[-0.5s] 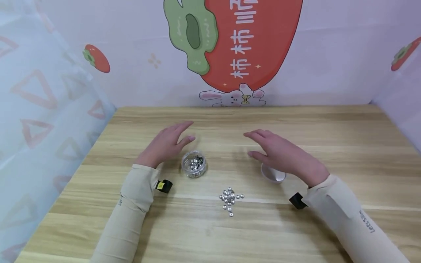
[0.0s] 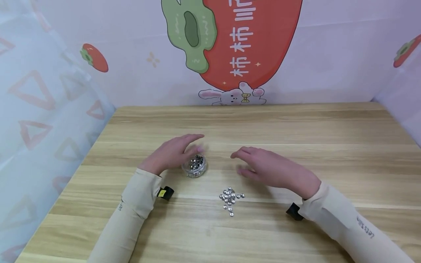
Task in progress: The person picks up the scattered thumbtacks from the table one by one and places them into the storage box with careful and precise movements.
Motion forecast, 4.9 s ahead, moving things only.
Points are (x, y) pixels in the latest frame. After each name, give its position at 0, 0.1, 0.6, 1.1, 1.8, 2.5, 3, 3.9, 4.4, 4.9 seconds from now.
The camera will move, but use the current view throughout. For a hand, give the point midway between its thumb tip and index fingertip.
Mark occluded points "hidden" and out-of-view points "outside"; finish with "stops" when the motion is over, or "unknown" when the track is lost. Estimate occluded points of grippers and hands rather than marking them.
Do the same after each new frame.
small round clear storage box: (195, 165) (195, 165) (195, 164) (197, 164) (198, 164) (202, 164) stops
silver thumbtack: (243, 195) (243, 195) (243, 195) hidden hidden (219, 169) hidden hidden hidden hidden
left hand: (200, 144) (202, 148) (198, 157) (200, 165) (199, 165) (202, 168) stops
right hand: (232, 168) (233, 174) (241, 189) (242, 197) (241, 198) (219, 171) unknown

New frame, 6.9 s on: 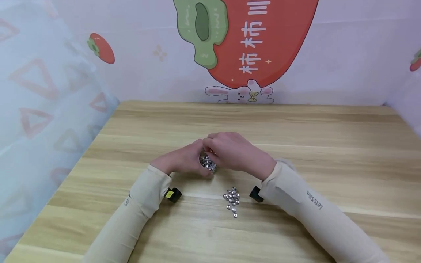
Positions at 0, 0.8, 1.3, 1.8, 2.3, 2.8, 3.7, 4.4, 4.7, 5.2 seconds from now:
right hand: (206, 155) (198, 147) (193, 163) (215, 203) (230, 213) (233, 211) (203, 153) (197, 151) (196, 159) (206, 209)

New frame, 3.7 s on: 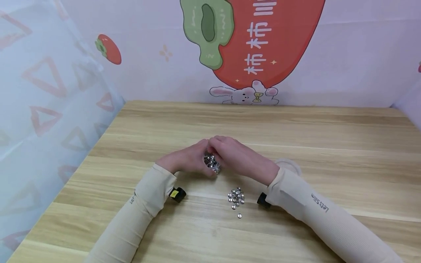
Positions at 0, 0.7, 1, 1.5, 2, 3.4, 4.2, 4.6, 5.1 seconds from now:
right hand: (208, 153) (202, 151) (201, 158) (211, 209) (232, 225) (236, 210) (204, 163) (199, 165) (197, 177)

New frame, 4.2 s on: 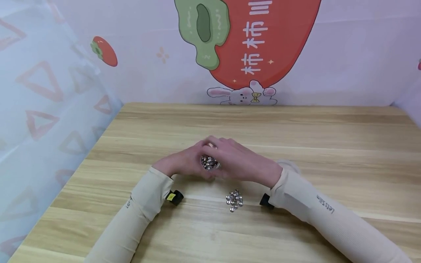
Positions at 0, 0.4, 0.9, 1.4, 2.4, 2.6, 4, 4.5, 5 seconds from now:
right hand: (200, 165) (195, 167) (193, 180) (206, 212) (232, 216) (233, 215) (206, 160) (195, 158) (196, 162)

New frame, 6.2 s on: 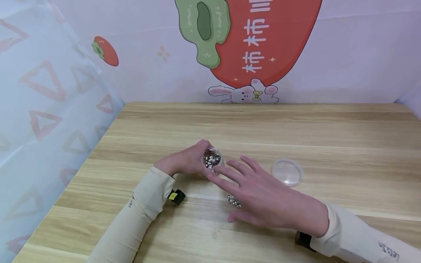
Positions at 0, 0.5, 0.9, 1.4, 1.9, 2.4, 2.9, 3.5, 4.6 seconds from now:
right hand: (216, 200) (231, 209) (235, 211) (238, 211) (235, 203) (210, 164) (197, 159) (196, 163) (211, 201)

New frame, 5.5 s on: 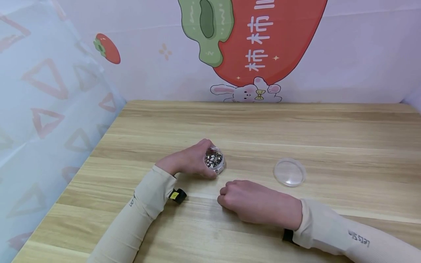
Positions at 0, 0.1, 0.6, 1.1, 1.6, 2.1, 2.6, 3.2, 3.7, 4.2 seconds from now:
right hand: (231, 207) (231, 206) (229, 205) (208, 162) (196, 154) (196, 157) (211, 170) (223, 180) (234, 191) (237, 193)

